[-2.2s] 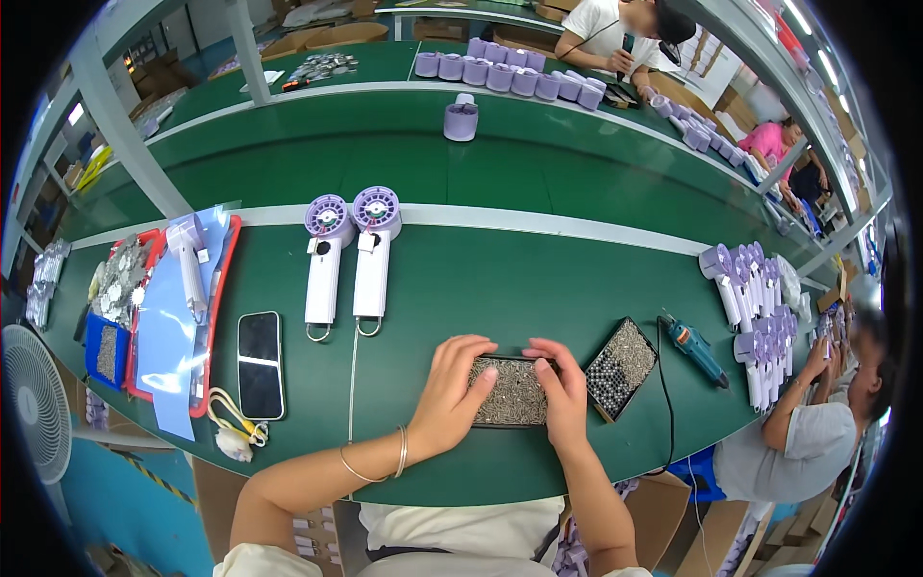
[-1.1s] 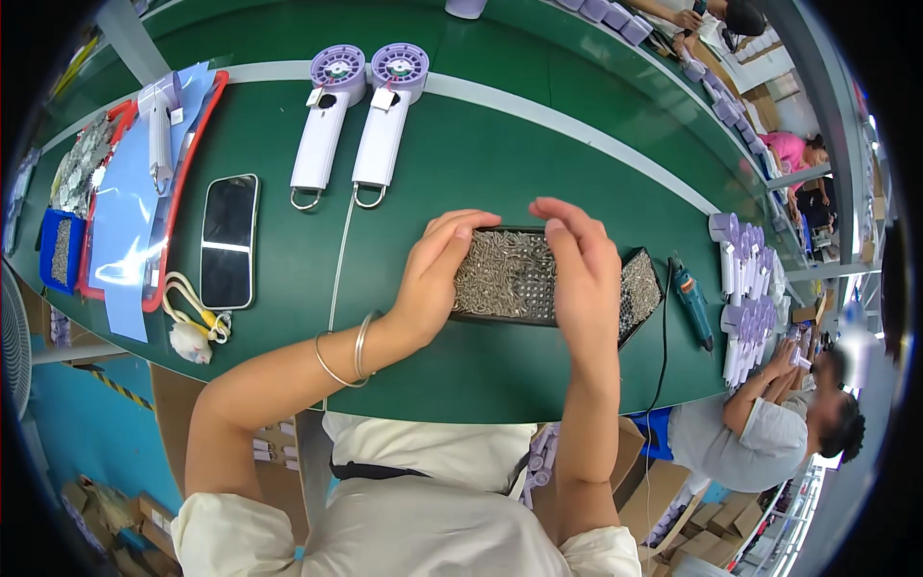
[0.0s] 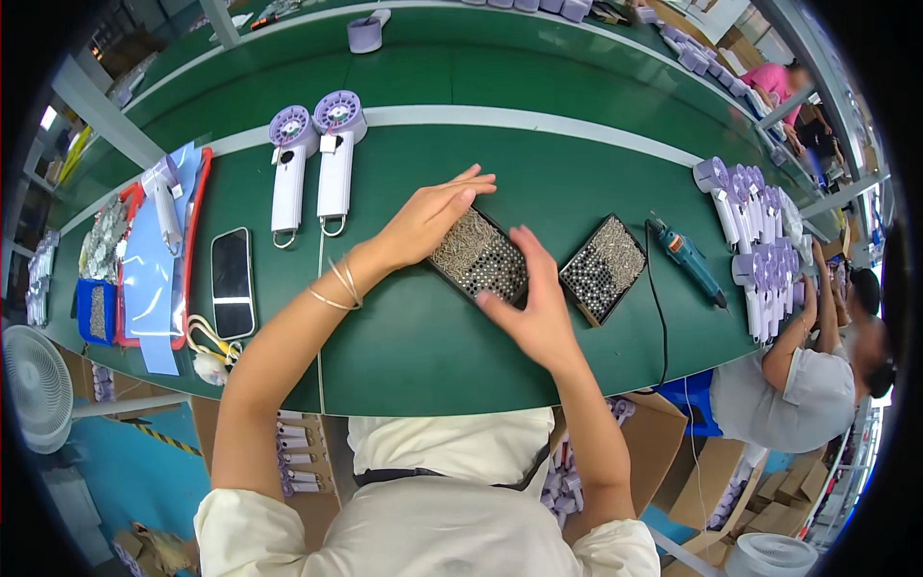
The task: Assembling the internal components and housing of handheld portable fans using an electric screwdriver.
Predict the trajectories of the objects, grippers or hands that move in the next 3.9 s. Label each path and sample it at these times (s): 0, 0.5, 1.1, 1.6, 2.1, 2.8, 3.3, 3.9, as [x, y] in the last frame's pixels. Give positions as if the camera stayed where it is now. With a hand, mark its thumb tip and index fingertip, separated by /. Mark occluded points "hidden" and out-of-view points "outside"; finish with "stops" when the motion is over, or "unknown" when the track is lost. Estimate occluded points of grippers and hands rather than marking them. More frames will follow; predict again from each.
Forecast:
black tray of screws: [482, 260] [514, 220] [527, 204] stops
black tray of screws: [603, 268] [603, 268] [597, 266] [604, 258] [589, 244] [587, 211] stops
purple and white handheld fan: [369, 30] [369, 30] [299, 42] [349, 19] [476, 179] [509, 142] [480, 297] [472, 291]
teal electric screwdriver: [689, 261] [689, 261] [689, 261] [689, 261] [689, 261] [689, 261] [689, 276] [721, 251]
left hand: [471, 191]/[490, 186] [504, 108]/[509, 125] [335, 51]/[305, 30] [342, 18]/[326, 24] [451, 197]/[440, 181] [493, 170]/[461, 135] [431, 297]/[495, 242] [475, 305]/[463, 267]
right hand: [486, 292]/[519, 232] [473, 268]/[539, 212] [555, 306]/[637, 287] [553, 291]/[636, 266] [558, 288]/[625, 236] [644, 256]/[681, 212] [690, 293]/[714, 266] [738, 265]/[722, 237]

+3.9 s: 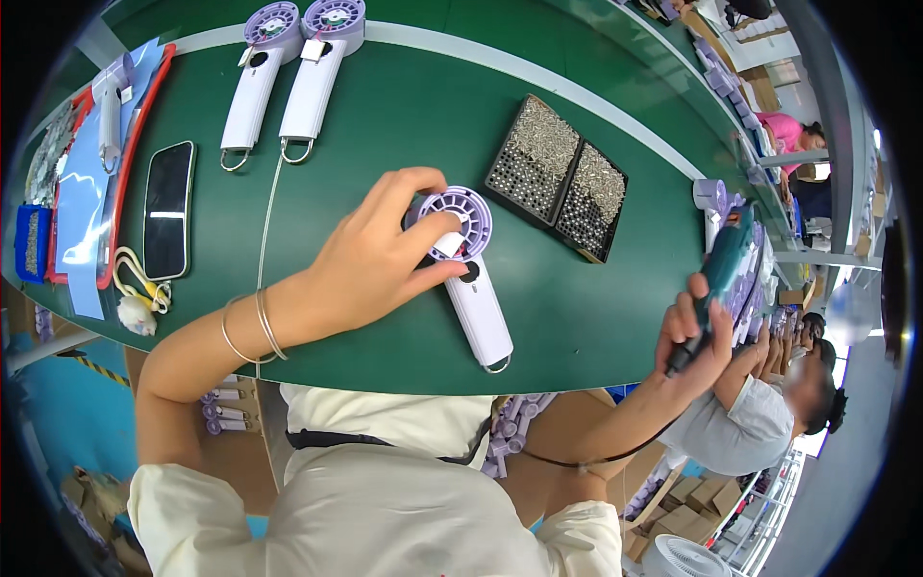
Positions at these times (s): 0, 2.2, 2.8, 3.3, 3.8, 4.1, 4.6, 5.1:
purple and white handheld fan: [464, 265] [478, 276] [477, 269] [484, 260] [490, 268] [480, 288] [481, 293] [493, 287]
teal electric screwdriver: [717, 281] [638, 176] [615, 184] [540, 161] [626, 158] [706, 241] [671, 216] [707, 248]
left hand: [452, 273]/[450, 227] [482, 301]/[498, 201] [483, 299]/[500, 203] [489, 292]/[503, 194] [492, 300]/[507, 207] [474, 316]/[498, 214] [467, 308]/[496, 214] [474, 315]/[500, 212]
right hand: [731, 302]/[721, 267] [632, 150]/[612, 184] [708, 167]/[649, 185] [633, 147]/[553, 157] [662, 187]/[615, 198] [713, 220]/[685, 240] [662, 187]/[640, 215] [741, 238]/[692, 257]

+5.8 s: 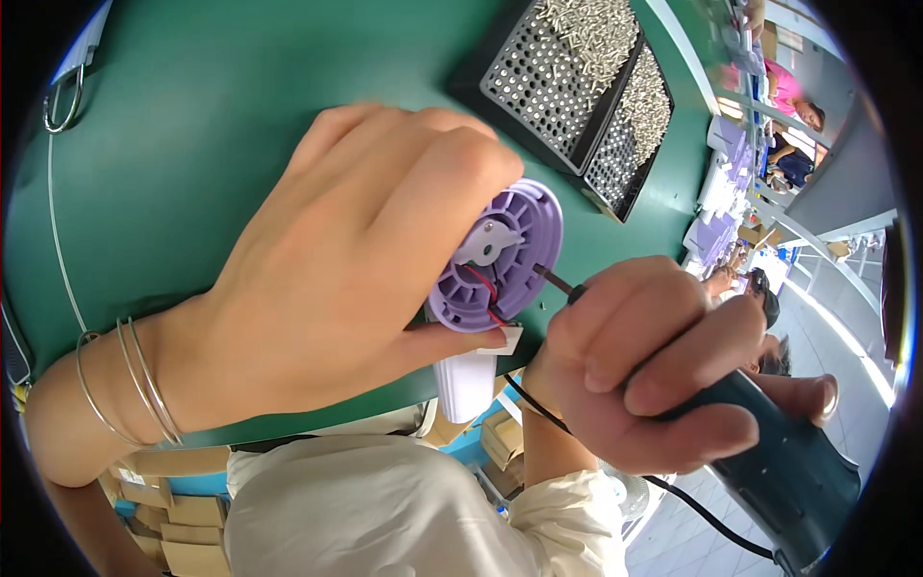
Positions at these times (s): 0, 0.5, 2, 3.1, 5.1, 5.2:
purple and white handheld fan: [483, 291] [453, 296] [528, 292] [367, 264] [454, 267] [452, 265]
teal electric screwdriver: [736, 426] [802, 376] [714, 515] [782, 293] [607, 494] [606, 487]
left hand: [445, 322]/[526, 173] [431, 337]/[504, 177] [465, 334]/[527, 197] [396, 364]/[406, 141] [427, 293]/[495, 194] [416, 303]/[494, 190]
right hand: [749, 478]/[858, 406] [817, 353]/[792, 331] unknown

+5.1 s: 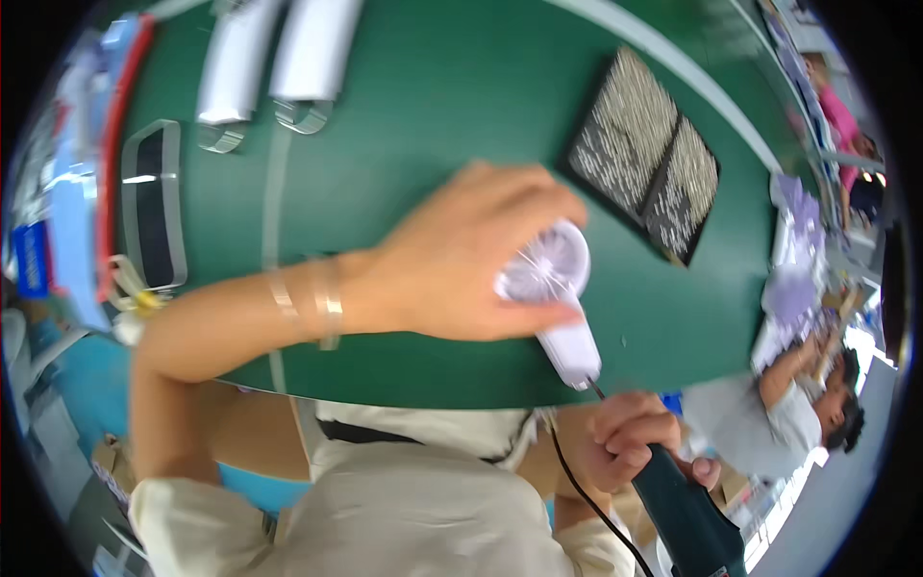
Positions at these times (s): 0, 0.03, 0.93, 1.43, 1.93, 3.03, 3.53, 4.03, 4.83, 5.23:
purple and white handheld fan: [555, 296] [554, 292] [773, 55] [778, 47] stops
purple and white handheld fan: hidden hidden [791, 215] [791, 215] [768, 194] [528, 314] [536, 312] [550, 303] [534, 319] [527, 325]
teal electric screwdriver: [671, 493] [670, 488] [765, 374] [736, 380] [753, 399] [809, 209] [789, 196] [798, 187] [819, 227] [810, 328]
left hand: [535, 296]/[578, 222] [527, 303]/[577, 219] outside [778, 187]/[797, 131] [775, 199]/[810, 154] [510, 327]/[588, 237] [506, 307]/[586, 231] [531, 309]/[612, 211] [516, 324]/[595, 237] [570, 309]/[605, 245]
right hand: [650, 472]/[626, 444] [644, 461]/[630, 437] [760, 335]/[773, 336] [737, 337]/[748, 374] [756, 358]/[765, 374] [781, 154]/[805, 138] [786, 161]/[730, 144] [808, 166]/[746, 152] [827, 207]/[766, 179] [855, 361]/[867, 270]

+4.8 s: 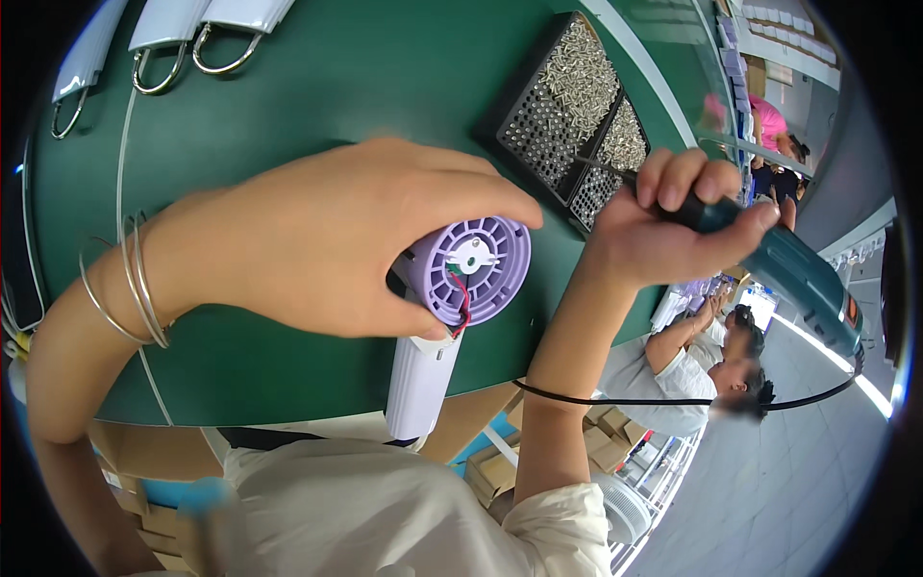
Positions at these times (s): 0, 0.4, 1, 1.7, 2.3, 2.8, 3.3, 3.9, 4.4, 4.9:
purple and white handheld fan: [447, 314] [442, 324] [433, 333] [456, 316] [470, 317] [460, 316] [452, 308] [454, 313] [454, 311] [472, 306]
teal electric screwdriver: [772, 252] [758, 355] [749, 406] [747, 400] [736, 344] [727, 352] [754, 271] [746, 256] [741, 255] [715, 427]
left hand: [430, 324]/[527, 227] [494, 310]/[542, 241] [507, 310]/[519, 291] [448, 340]/[502, 220] [456, 336]/[502, 213] [454, 337]/[501, 215] [426, 348]/[497, 204] [430, 347]/[501, 213] [427, 343]/[502, 213] [453, 334]/[526, 207]
right hand: [782, 236]/[724, 194] [796, 386]/[828, 325] [782, 447]/[832, 384] [783, 455]/[845, 395] [775, 439]/[837, 365] [760, 413]/[843, 328] [733, 216]/[749, 217] [733, 208]/[742, 204] [737, 213]/[715, 196] [746, 485]/[812, 381]

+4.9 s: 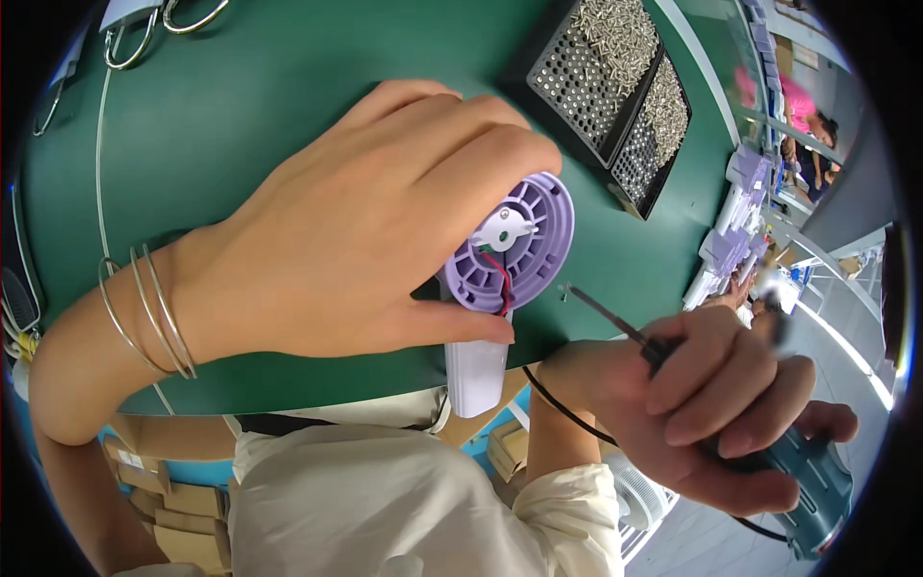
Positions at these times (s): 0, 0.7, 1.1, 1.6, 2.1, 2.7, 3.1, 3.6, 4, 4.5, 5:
purple and white handheld fan: [493, 286] [494, 293] [499, 293] [507, 293] [497, 287] [500, 281] [506, 290] [502, 290] [506, 289] [491, 280] [482, 203]
teal electric screwdriver: [757, 447] [702, 494] [666, 508] [756, 408] [809, 383] [804, 255] [814, 326] [723, 515] [688, 518] [806, 444] [806, 275]
left hand: [470, 317]/[557, 170] [475, 317]/[554, 184] [472, 314]/[546, 191] [475, 318]/[549, 192] [476, 331]/[550, 182] [443, 304]/[543, 169] [467, 306]/[554, 177] [467, 299]/[545, 188] [474, 289]/[547, 186] [475, 339]/[574, 146] [504, 255]/[536, 77]
right hand: [776, 513]/[863, 411] outside/[799, 539] unknown

